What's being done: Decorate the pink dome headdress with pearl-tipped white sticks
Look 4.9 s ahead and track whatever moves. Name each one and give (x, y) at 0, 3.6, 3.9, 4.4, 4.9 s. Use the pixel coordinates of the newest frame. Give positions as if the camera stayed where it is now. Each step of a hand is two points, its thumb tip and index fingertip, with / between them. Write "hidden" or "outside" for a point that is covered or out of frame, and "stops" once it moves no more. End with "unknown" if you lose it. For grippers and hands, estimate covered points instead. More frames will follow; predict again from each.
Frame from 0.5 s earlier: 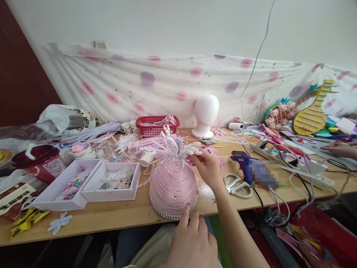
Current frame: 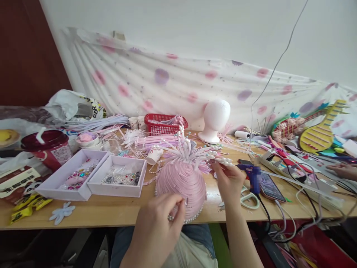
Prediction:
pink dome headdress with pearl-tipped sticks: (180, 186) (194, 181) (199, 181) (193, 182) (199, 180)
left hand: (177, 198)/(181, 201) (192, 180)/(181, 160) (191, 190)/(184, 173) (174, 171)/(165, 166) (176, 167)/(177, 159)
right hand: (212, 161)/(210, 160) (211, 155)/(212, 167) (216, 164)/(215, 167) (191, 173)/(187, 171) (196, 173)/(190, 172)

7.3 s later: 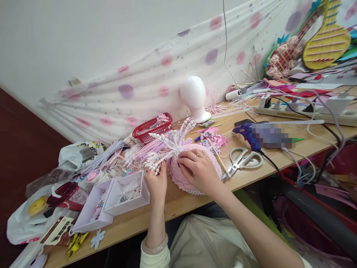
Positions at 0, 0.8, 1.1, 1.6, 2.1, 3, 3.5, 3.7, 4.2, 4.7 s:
left hand: (163, 162)/(166, 164) (166, 159)/(168, 159) (167, 159)/(166, 157) (169, 158)/(166, 155) unknown
right hand: (181, 164)/(176, 165) (182, 164)/(176, 163) (181, 164)/(176, 163) (180, 164)/(176, 164) (179, 154)/(170, 152) (175, 151)/(168, 154) (177, 152)/(171, 155) (175, 151)/(169, 155) (173, 152)/(166, 156) (172, 150)/(171, 156)

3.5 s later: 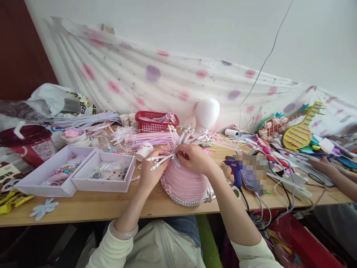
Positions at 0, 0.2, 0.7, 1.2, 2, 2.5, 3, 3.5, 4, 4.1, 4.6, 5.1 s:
left hand: (169, 158)/(169, 156) (168, 159)/(169, 157) (167, 155)/(170, 155) (170, 156)/(173, 153) (170, 157)/(173, 156) (172, 157)/(176, 155) (173, 153)/(175, 152) (175, 153)/(175, 151) (175, 156)/(180, 154) (174, 157)/(179, 154) (172, 158)/(175, 155) (169, 161)/(173, 155)
right hand: (181, 156)/(174, 155) (181, 154)/(172, 154) (178, 154)/(169, 154) (178, 151)/(174, 156) (182, 156)/(178, 156) (183, 153)/(177, 156) (183, 152)/(178, 156) (182, 154)/(177, 156) (181, 156)/(177, 154) (182, 156)/(179, 156) stops

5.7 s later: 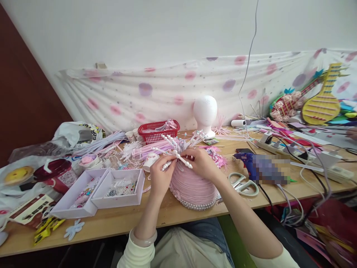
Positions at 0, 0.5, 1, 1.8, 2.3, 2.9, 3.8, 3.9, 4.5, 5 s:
pink dome headdress with pearl-tipped sticks: (192, 183) (192, 182) (191, 182) (192, 184) (193, 182) (191, 181) (189, 180) (189, 181) (188, 180) (183, 182)
blue hot glue gun: (247, 162) (247, 162) (247, 162) (247, 162) (247, 162) (247, 162) (247, 160) (246, 159) (219, 177) (193, 167)
right hand: (183, 159)/(177, 159) (181, 155)/(179, 157) (180, 155)/(181, 158) (179, 155)/(182, 158) (180, 155)/(181, 158) (203, 166)/(200, 166) (240, 158)/(244, 165) (242, 158)/(246, 165) (211, 181)/(209, 165) (186, 170)/(201, 176)

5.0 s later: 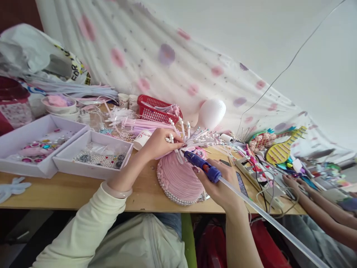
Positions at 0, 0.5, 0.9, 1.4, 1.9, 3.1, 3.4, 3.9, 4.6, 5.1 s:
pink dome headdress with pearl-tipped sticks: (180, 176) (176, 174) (176, 174) (176, 175) (176, 175) (182, 173) (185, 173) (189, 176) (189, 175) (193, 177)
blue hot glue gun: (202, 166) (197, 159) (197, 158) (199, 158) (198, 159) (254, 188) (253, 187) (228, 162) (223, 167) (223, 167)
left hand: (183, 145)/(184, 144) (184, 145)/(184, 144) (184, 145)/(184, 144) (184, 145)/(185, 144) (183, 145)/(184, 144) (181, 143)/(182, 143) (178, 146)/(179, 146) (170, 152)/(175, 151) (165, 155)/(169, 149) (178, 147)/(175, 147)
right hand: (195, 167)/(205, 177) (188, 160)/(201, 170) (189, 160)/(200, 169) (190, 160)/(198, 167) (189, 160)/(202, 170) (249, 183)/(239, 188) (250, 180)/(240, 185) (222, 158)/(220, 164) (224, 178)/(227, 186) (207, 174)/(205, 179)

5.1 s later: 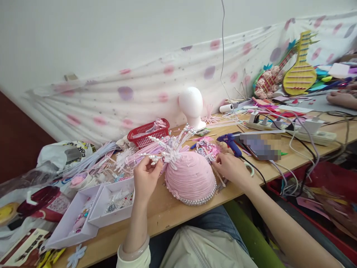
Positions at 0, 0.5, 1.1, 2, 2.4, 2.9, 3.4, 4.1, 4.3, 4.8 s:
pink dome headdress with pearl-tipped sticks: (190, 176) (189, 176) (183, 179) (181, 182) (181, 180) stops
long wooden stick with white tip: (219, 175) (245, 181) (242, 186) (203, 184) stops
left hand: (161, 160)/(161, 161) (163, 155)/(160, 159) (164, 154)/(163, 161) (166, 154)/(167, 155) stops
right hand: (215, 161)/(218, 165) (228, 156)/(221, 150) (208, 166)/(198, 173) (178, 170)/(177, 172) (180, 168)/(175, 167) stops

